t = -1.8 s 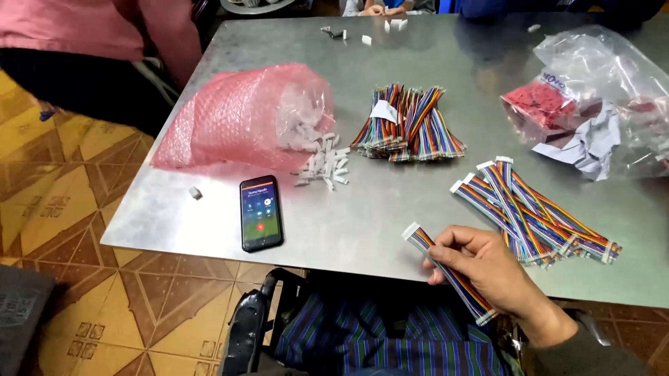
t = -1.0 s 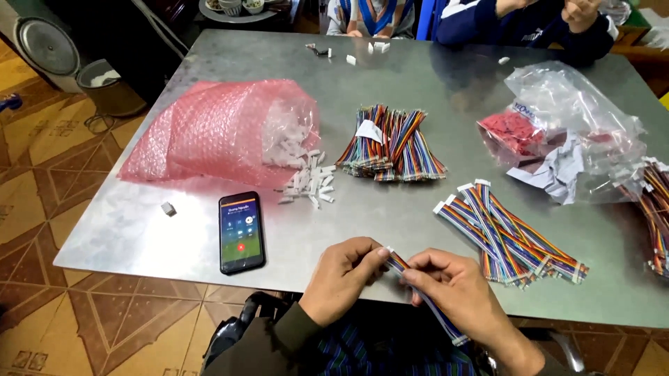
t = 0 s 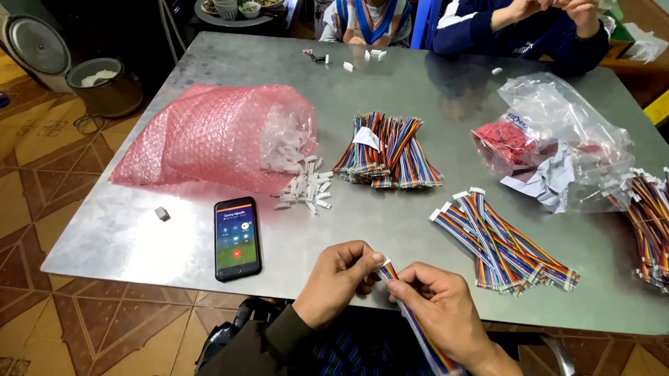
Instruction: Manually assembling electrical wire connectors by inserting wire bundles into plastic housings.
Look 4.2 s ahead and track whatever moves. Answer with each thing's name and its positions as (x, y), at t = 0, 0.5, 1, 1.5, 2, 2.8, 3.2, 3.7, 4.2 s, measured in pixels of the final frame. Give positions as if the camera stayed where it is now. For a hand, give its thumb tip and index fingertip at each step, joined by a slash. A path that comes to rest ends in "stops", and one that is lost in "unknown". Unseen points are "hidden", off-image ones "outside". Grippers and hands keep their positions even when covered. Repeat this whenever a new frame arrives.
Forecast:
rainbow wire bundle with white connector: (418, 322) (413, 323) (448, 267) hidden hidden (497, 248) stops
rainbow wire bundle: hidden hidden hidden hidden (420, 151) (406, 233) (395, 234) (402, 239) (407, 242)
left hand: (383, 255)/(375, 274) (377, 249)/(366, 273) (369, 238)/(371, 244) (384, 253)/(378, 263) (382, 252)/(376, 260) (396, 281)/(391, 283) (390, 276)/(380, 284) (389, 275)/(382, 282) (395, 285)/(383, 291)
right hand: (389, 284)/(393, 298) (385, 290)/(390, 300) (435, 258)/(434, 257) (442, 186)/(441, 182) (416, 161)/(428, 161) (395, 260)/(401, 259) (387, 270)/(391, 276) (392, 268)/(392, 272) (385, 274)/(382, 268)

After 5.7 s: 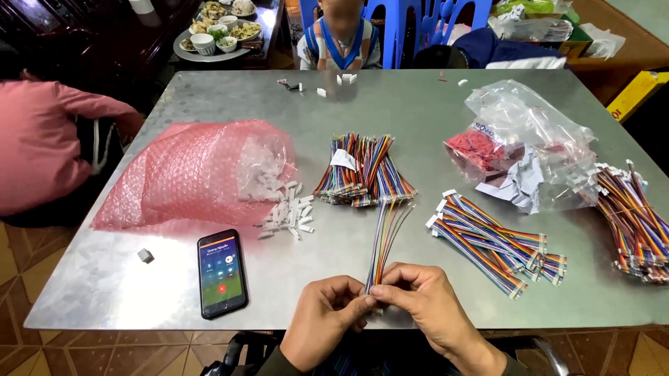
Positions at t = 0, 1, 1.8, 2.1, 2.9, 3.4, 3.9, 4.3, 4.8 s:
rainbow wire bundle: (379, 254) (391, 260) (403, 268) (415, 272) (401, 336) (416, 337) (411, 316) (407, 303) (414, 309)
left hand: (375, 297)/(370, 304) (377, 302)/(376, 310) (389, 312)/(382, 322) (397, 323)/(392, 329) (378, 296)/(369, 301) (378, 296)/(367, 304) (368, 286)/(357, 298) (371, 287)/(366, 287) (311, 229)/(308, 232)
right hand: (371, 290)/(374, 299) (370, 290)/(377, 300) (386, 271)/(401, 281) (405, 248)/(420, 261) (371, 314)/(399, 313) (376, 316)/(397, 317) (374, 299)/(385, 310) (373, 287)/(381, 300) (376, 283)/(385, 294)

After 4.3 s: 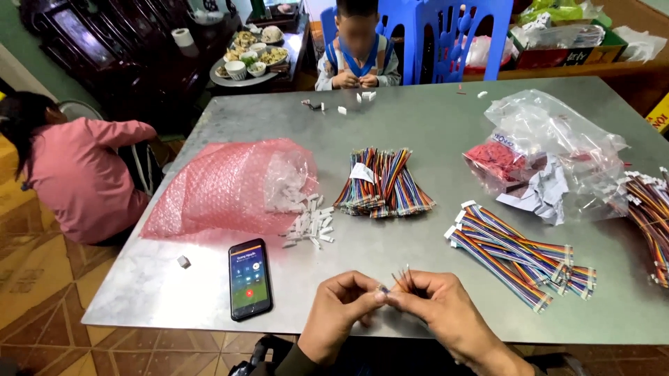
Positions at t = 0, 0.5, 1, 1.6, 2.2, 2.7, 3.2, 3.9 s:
left hand: (385, 294)/(380, 295) (330, 239)/(327, 242) (365, 286)/(372, 280) (373, 281)/(378, 274) (374, 284)/(380, 277) (378, 291)/(383, 279) stops
right hand: (387, 294)/(395, 308) (390, 292)/(400, 302) (391, 289)/(399, 300) (389, 294)/(389, 304) (387, 295)/(393, 308) (392, 297)/(399, 311) (391, 295)/(411, 310) (390, 300)/(397, 312)

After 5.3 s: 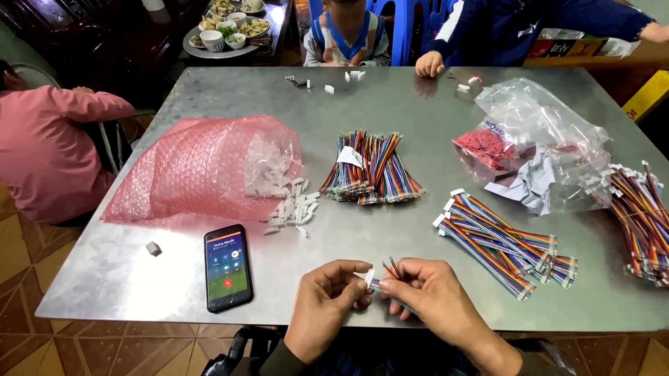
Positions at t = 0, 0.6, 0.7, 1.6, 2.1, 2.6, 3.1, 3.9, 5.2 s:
rainbow wire bundle: (408, 303) (403, 298) (404, 298) (399, 298) (393, 302) (397, 312) (402, 326) (387, 265) (404, 335)
white plastic connector housing: (369, 277) (368, 276) (368, 276) (367, 278) (369, 277) (369, 277) (369, 278) (375, 203) (366, 292)
left hand: (367, 282)/(371, 269) (368, 282)/(371, 271) (368, 282)/(371, 272) (361, 271)/(372, 272) (367, 275)/(365, 292) (367, 274)/(361, 293) (366, 275)/(361, 295) (392, 317)/(389, 325) (386, 300)/(369, 278)
right hand: (379, 282)/(386, 296) (377, 287)/(383, 300) (377, 287)/(380, 301) (374, 288)/(378, 302) (369, 288)/(371, 302) (370, 286)/(377, 305) (366, 289)/(378, 308) (380, 306)/(393, 315) (386, 296)/(399, 307)

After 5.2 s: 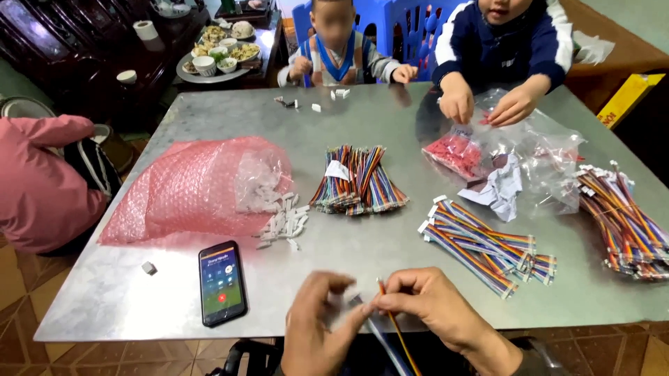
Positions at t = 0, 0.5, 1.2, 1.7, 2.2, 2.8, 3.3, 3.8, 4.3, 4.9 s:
rainbow wire bundle: (392, 339) (397, 352) (405, 334) (406, 332) (400, 343) (396, 340) (401, 339) (395, 326) stops
white plastic connector housing: (354, 300) (347, 319) (361, 302) (357, 303) (354, 293) (357, 295) (360, 294) stops
left hand: (372, 305)/(355, 285) (363, 300)/(353, 313) (359, 301)/(367, 279) (364, 307)/(362, 298) (353, 293)/(357, 282) (355, 293)/(362, 287) (361, 298)/(365, 289) stops
right hand: (373, 303)/(387, 312) (364, 312)/(371, 322) (374, 296)/(372, 302) (376, 290)/(374, 294) (376, 296)/(376, 305) (372, 300)/(370, 310) (375, 299)/(379, 312) (372, 298)/(371, 309) stops

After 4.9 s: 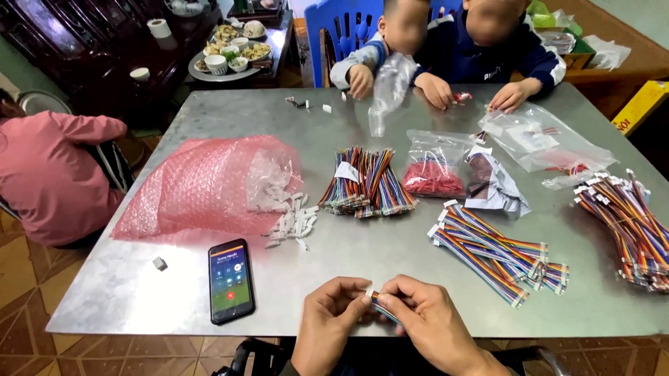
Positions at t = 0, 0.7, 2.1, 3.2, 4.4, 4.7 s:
rainbow wire bundle: (406, 325) (466, 265) (467, 277) stops
white plastic connector housing: (370, 291) (421, 241) (418, 248) stops
rainbow wire bundle: hidden hidden (393, 177) (381, 257) (412, 295) (411, 307)
left hand: (370, 297)/(371, 288) (366, 286)/(368, 286) (369, 292)/(369, 297) (375, 299)/(370, 309) (395, 344)/(395, 346) (380, 305)/(379, 309)
right hand: (379, 297)/(377, 311) (434, 248)/(437, 253) (394, 214)/(390, 210) (376, 294)/(384, 304) (397, 270)/(398, 270) (389, 279)/(398, 290)

